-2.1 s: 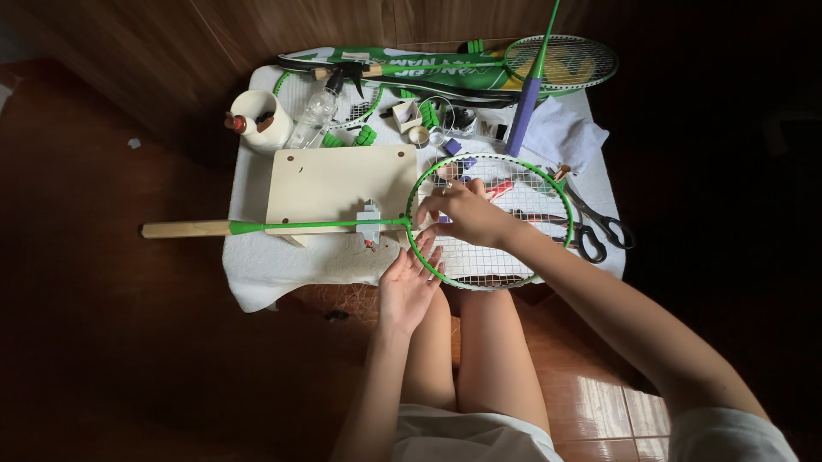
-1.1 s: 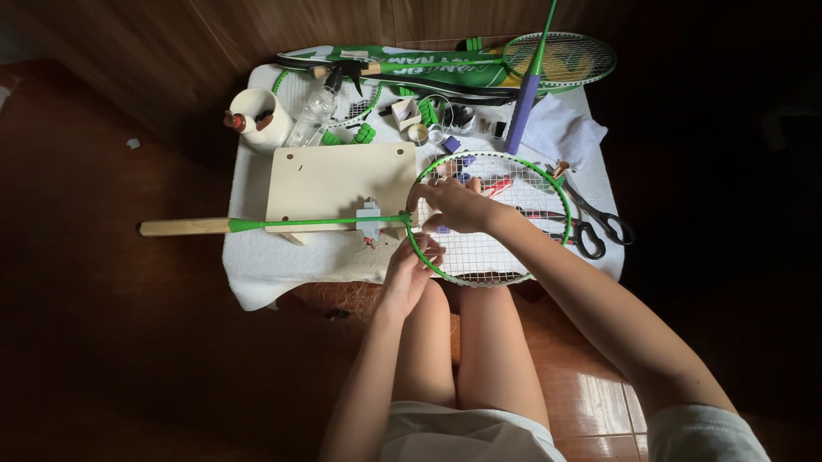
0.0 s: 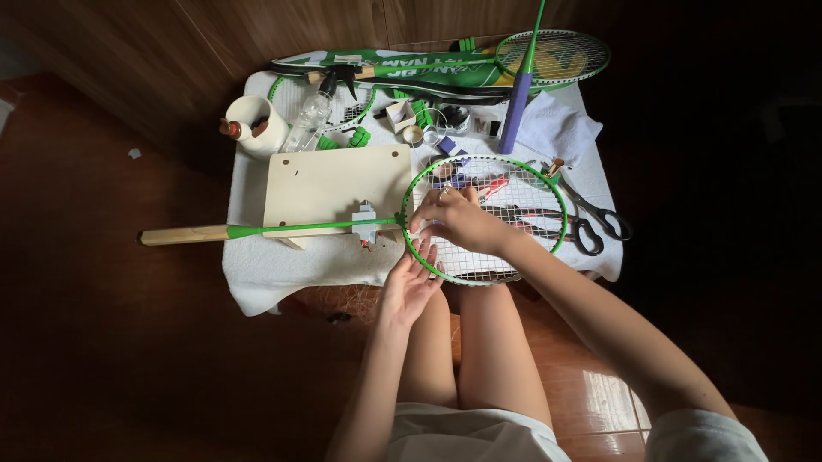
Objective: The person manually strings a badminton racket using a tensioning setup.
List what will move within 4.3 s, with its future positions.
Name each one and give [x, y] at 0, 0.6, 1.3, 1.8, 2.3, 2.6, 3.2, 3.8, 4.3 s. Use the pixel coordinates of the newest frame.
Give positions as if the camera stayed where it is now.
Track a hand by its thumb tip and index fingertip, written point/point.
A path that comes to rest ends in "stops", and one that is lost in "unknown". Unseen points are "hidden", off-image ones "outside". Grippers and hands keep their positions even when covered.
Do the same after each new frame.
thin white racket string: [419, 235] [420, 241] [416, 247] [424, 253] [422, 250] [420, 250] [422, 250] [422, 255] [421, 261]
left hand: [407, 250]/[419, 240] [396, 256]/[415, 244] [394, 264]/[398, 244] [415, 266]/[423, 252] [414, 265]/[422, 252] [413, 266]/[421, 254] [414, 265]/[421, 253] [413, 265]/[425, 255] [413, 265]/[425, 259]
right hand: [425, 236]/[416, 232] [439, 239]/[423, 234] [435, 246]/[422, 238] [433, 253]/[427, 248] [426, 248]/[421, 242] [424, 249]/[419, 243] [425, 254]/[414, 240] [432, 255]/[419, 252] [438, 260]/[421, 254]

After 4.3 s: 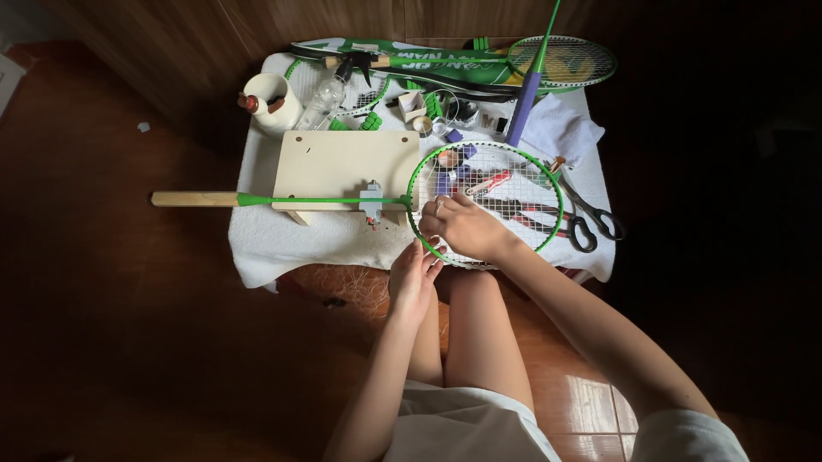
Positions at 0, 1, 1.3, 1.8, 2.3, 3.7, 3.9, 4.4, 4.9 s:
thin white racket string: [425, 236] [431, 241] [432, 241] [430, 243] [444, 274] [481, 284] [448, 292] [438, 305] [439, 256]
left hand: [417, 240]/[428, 236] [417, 241]/[433, 239] [417, 246]/[429, 242] [424, 248]/[433, 241] [428, 256]/[438, 257] [426, 234]/[448, 239] [427, 231]/[449, 237] [427, 231]/[447, 238] [431, 255]/[433, 246]
right hand: [441, 234]/[426, 228] [441, 243]/[436, 237] [451, 242]/[435, 232] [453, 241]/[433, 232] [455, 299]/[452, 297] [557, 321]/[552, 319] [488, 332]/[482, 334] [459, 344]/[456, 347] [457, 266]/[446, 263]

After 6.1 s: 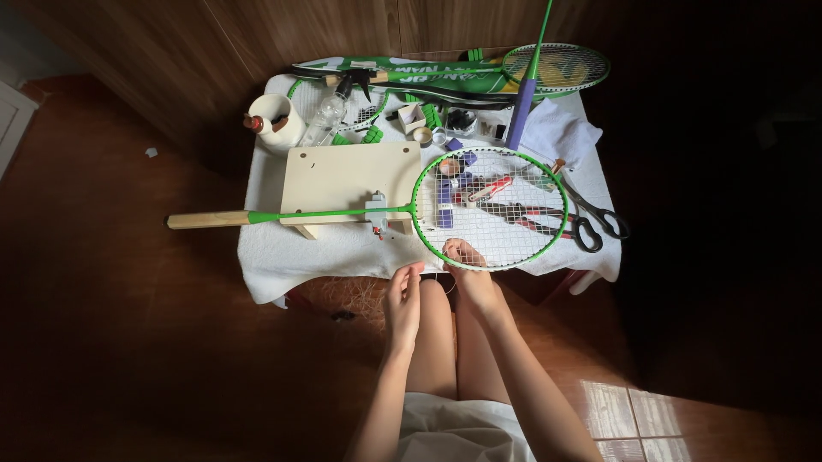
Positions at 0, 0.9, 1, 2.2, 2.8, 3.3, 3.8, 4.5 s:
thin white racket string: [437, 278] [435, 281] [433, 288] [436, 291] [431, 300] [448, 272] [425, 263] [429, 270]
left hand: [413, 270]/[420, 264] [433, 305]/[428, 305] [440, 329]/[434, 330] [436, 252]/[446, 273] [438, 269]/[443, 291] [454, 272]/[461, 281] [417, 259]/[426, 275] [427, 267]/[434, 280]
right hand: [447, 248]/[444, 253] [481, 269]/[475, 258] [486, 281]/[477, 275] [459, 302]/[450, 316] [490, 327]/[491, 311] [574, 196]/[554, 189] [566, 199]/[547, 190] [533, 213]/[514, 193]

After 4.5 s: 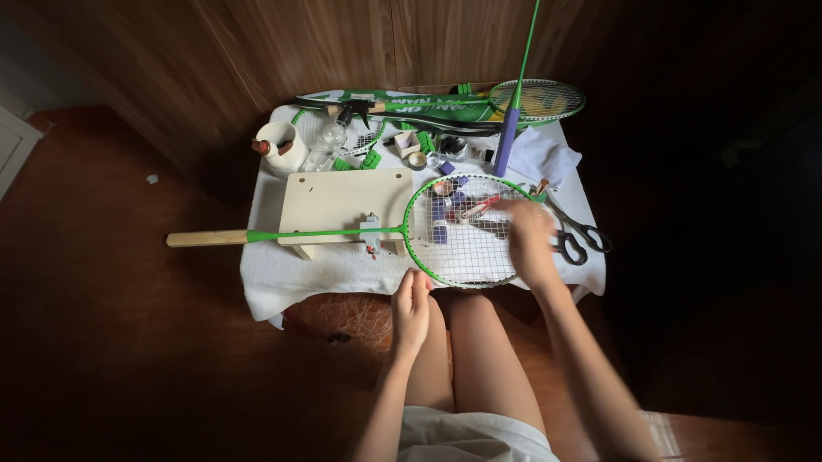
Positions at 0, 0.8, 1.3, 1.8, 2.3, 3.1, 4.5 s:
thin white racket string: [423, 277] [424, 276] [424, 274] [424, 276] [429, 286] [412, 307] [420, 284]
left hand: [420, 274]/[427, 288] [421, 273]/[428, 286] [421, 270]/[430, 284] [424, 272]/[432, 286] [431, 284]/[436, 294] [394, 284]/[404, 304] [418, 183]/[411, 181]
right hand: [517, 224]/[499, 207] [455, 226]/[432, 230] [451, 211]/[431, 209] [442, 187]/[427, 184] [440, 183]/[430, 180] [499, 180]/[509, 207] [547, 336]/[539, 317]

